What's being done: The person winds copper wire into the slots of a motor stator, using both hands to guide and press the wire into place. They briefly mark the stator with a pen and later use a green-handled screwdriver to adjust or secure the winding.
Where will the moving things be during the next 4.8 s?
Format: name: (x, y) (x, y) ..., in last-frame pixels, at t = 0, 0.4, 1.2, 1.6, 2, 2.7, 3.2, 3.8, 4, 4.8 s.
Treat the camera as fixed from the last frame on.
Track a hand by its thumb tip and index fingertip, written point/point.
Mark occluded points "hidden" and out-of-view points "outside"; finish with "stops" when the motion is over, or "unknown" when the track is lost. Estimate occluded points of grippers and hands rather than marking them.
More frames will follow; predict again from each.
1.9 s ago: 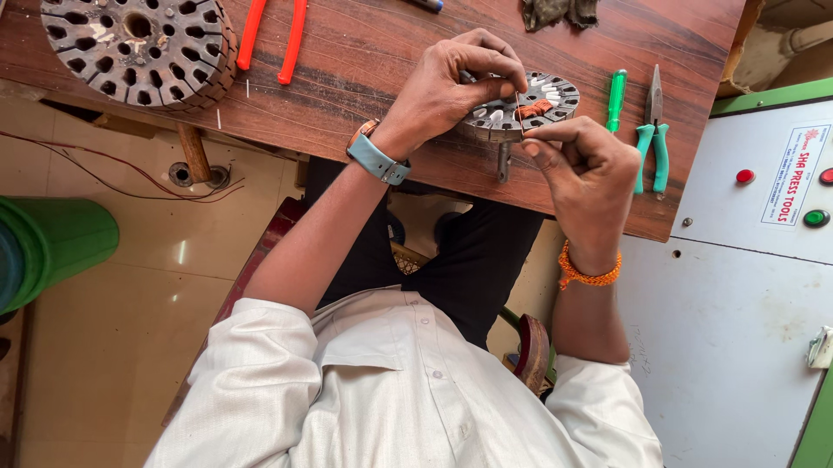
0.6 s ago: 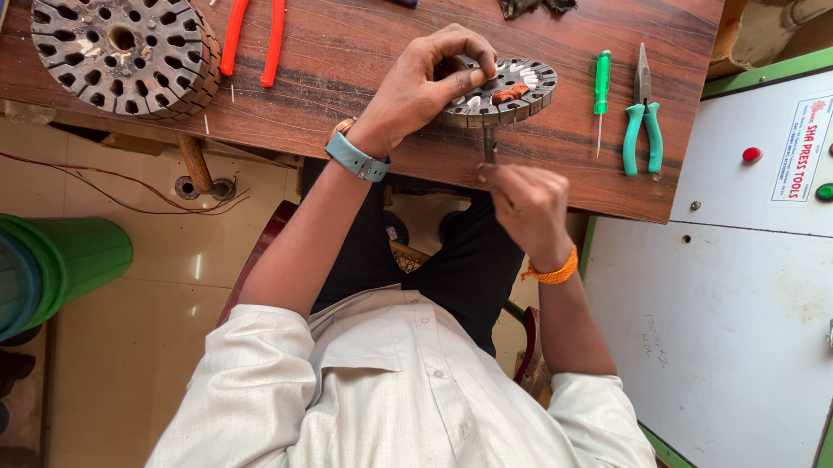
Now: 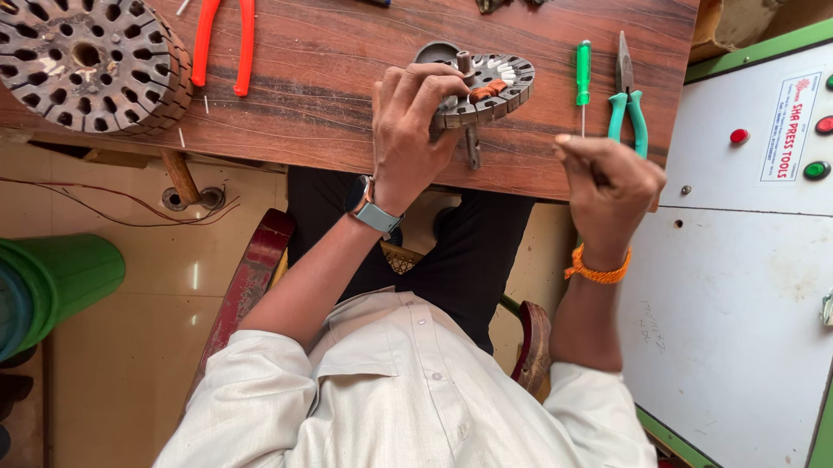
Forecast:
thin copper wire: (521, 125) (501, 86) (491, 68) (483, 55) (464, 39) (495, 45) (489, 105) (484, 118) (476, 124) hidden
left hand: (459, 116)/(462, 90) (468, 116)/(464, 89) (463, 116)/(466, 90) (458, 125)/(468, 86) (466, 86)/(458, 70) (479, 73)/(485, 69) (478, 89)/(487, 79) (479, 86)/(488, 78) (470, 85)/(480, 78) (453, 136)/(452, 82)
right hand: (564, 137)/(566, 136) (534, 76)/(534, 72) (515, 44)/(512, 40) (499, 26)/(495, 23) (474, 18)/(478, 10) (506, 30)/(513, 26) (501, 117)/(512, 111) (490, 132)/(499, 131) (480, 142)/(486, 140) (489, 176)/(509, 168)

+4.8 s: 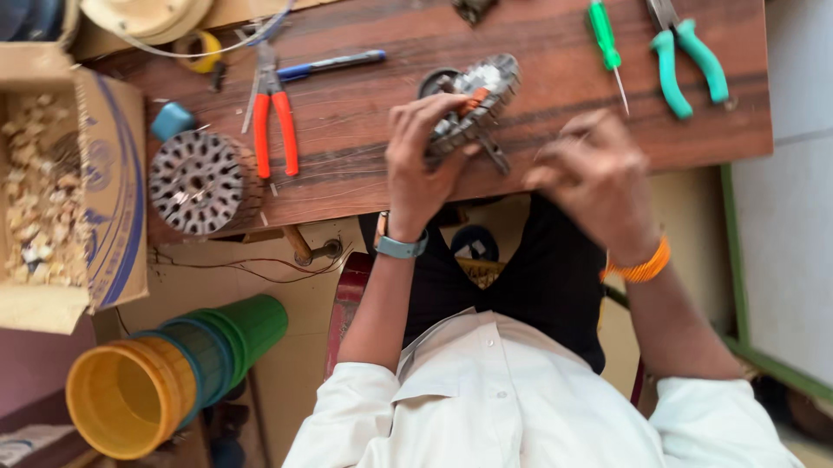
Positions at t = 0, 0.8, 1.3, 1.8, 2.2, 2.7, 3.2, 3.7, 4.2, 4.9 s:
slotted motor stator with shaft and copper coil: (474, 107) (469, 108) (469, 108) (469, 108) (469, 108) (458, 73) (436, 41) (438, 40) stops
grey and blue marker pen: (333, 64) (333, 64) (467, 179) (720, 322) (761, 278) (704, 246) (525, 36) (522, 42) (522, 51) (519, 60)
left hand: (479, 145)/(456, 99) (359, 108)/(348, 95) (419, 197)/(416, 196) (449, 331)/(440, 323) (457, 190)/(417, 143) (459, 100)/(455, 56) (439, 57)/(436, 47) (442, 70)/(438, 61) stops
right hand: (529, 173)/(549, 157) (631, 81)/(622, 80) (538, 229)/(523, 184) (774, 345)/(711, 304) (793, 313)/(750, 249) (670, 249)/(664, 199) (456, 35)/outside (455, 33)/(475, 8) (455, 41)/(472, 19) (453, 42)/(466, 25)

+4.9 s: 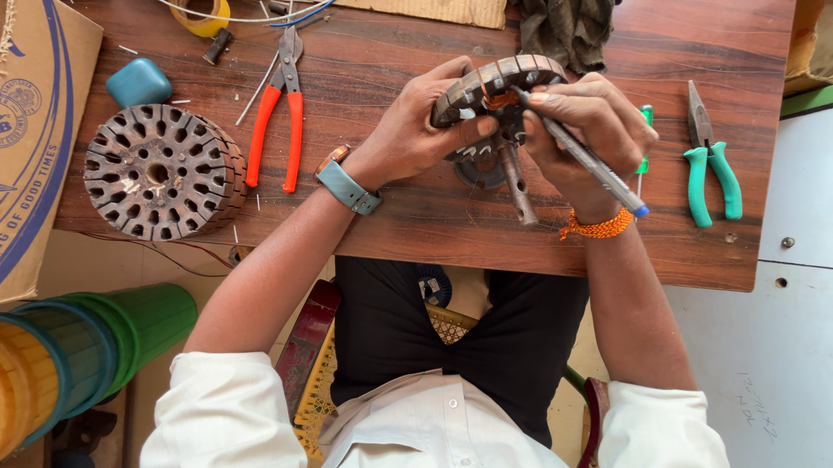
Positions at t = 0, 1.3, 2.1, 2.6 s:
slotted motor stator with shaft and copper coil: (498, 99) (508, 190) (508, 190) hidden
grey and blue marker pen: (582, 152) hidden (514, 350) (511, 355)
blue pen cap: hidden (369, 156) (390, 316) (419, 382)
left hand: (494, 132)/(490, 115) (444, 201)/(406, 79) (321, 315)/(396, 217) (394, 403)/(462, 301)

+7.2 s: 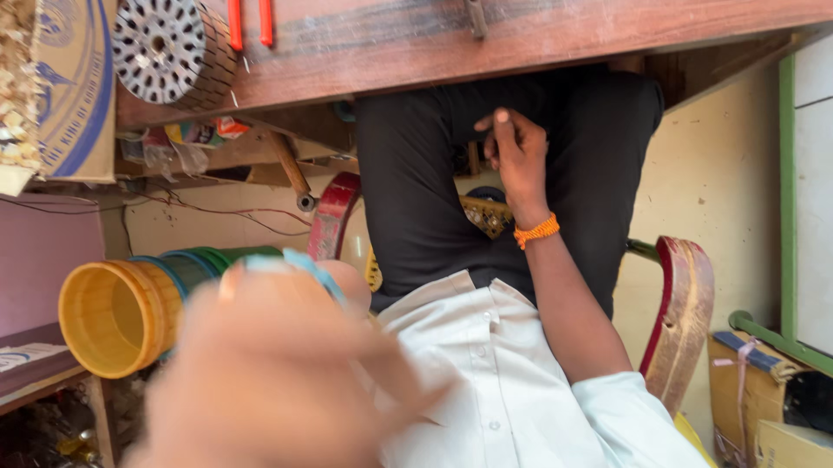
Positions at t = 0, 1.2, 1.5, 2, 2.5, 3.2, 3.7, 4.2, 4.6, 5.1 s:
slotted motor stator with shaft and copper coil: (476, 16) (476, 16) (476, 16) (476, 16) (476, 16) (476, 16) (476, 16) (476, 16) (476, 16) outside
left hand: outside (313, 174)/(318, 164) (318, 160)/(326, 147) (343, 118)/(348, 104) (364, 54)/(370, 41) (443, 164)/(452, 157) (392, 157)/(400, 156) (361, 109)/(367, 101) outside outside
right hand: (499, 103)/(476, 126) (499, 107)/(476, 129) (486, 101)/(467, 124) (485, 84)/(461, 109) (483, 74)/(458, 104) (435, 88)/(426, 110) (437, 63)/(429, 87) (433, 114)/(435, 120) (427, 135)/(429, 131) (427, 140)/(429, 136)

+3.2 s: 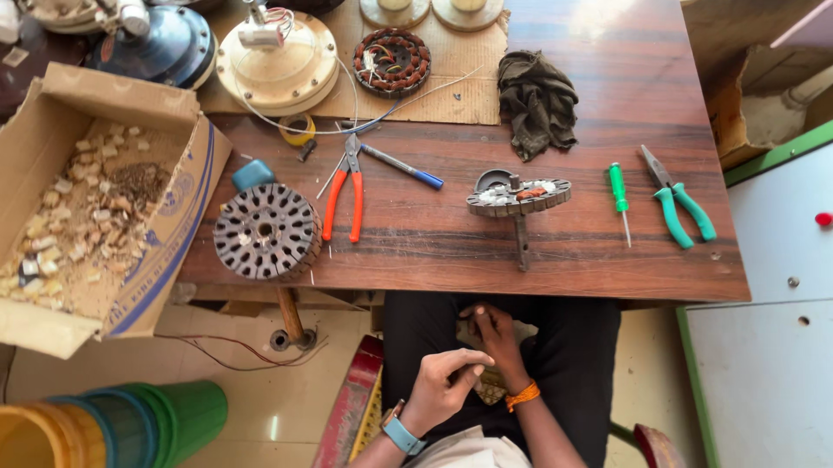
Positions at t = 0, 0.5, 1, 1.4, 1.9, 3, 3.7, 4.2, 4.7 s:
slotted motor stator with shaft and copper coil: (519, 198) (519, 198) (519, 198) (519, 198) (521, 203) (533, 205) (539, 206) stops
green-handled screwdriver: (621, 203) (621, 203) (621, 203) (621, 203) (621, 203) (679, 222) (605, 254) (572, 262) (597, 251)
left hand: (480, 365)/(489, 360) (446, 360)/(452, 360) (432, 322)/(441, 318) (490, 233)/(487, 200) (502, 236)/(518, 189) (534, 230)/(534, 181) (542, 229)/(545, 192) (538, 224)/(549, 191) (537, 224)/(547, 190)
right hand: (470, 294)/(455, 306) (474, 276)/(461, 289) (467, 315)/(464, 317) (457, 329)/(455, 324) (456, 333)/(454, 326) (670, 228)/(675, 194) (573, 249)/(594, 235) (539, 245)/(559, 239) (570, 241)/(581, 234)

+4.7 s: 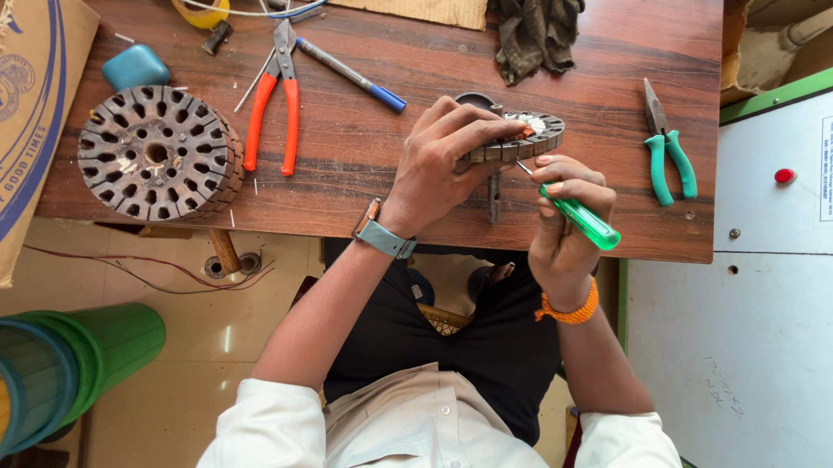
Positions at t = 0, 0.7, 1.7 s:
green-handled screwdriver: (569, 205) (571, 191) (620, 163)
left hand: (503, 163)/(522, 123) (496, 159)/(516, 119) (504, 175)/(498, 135)
right hand: (540, 191)/(554, 183) (539, 172)/(547, 166) (593, 171)/(629, 145)

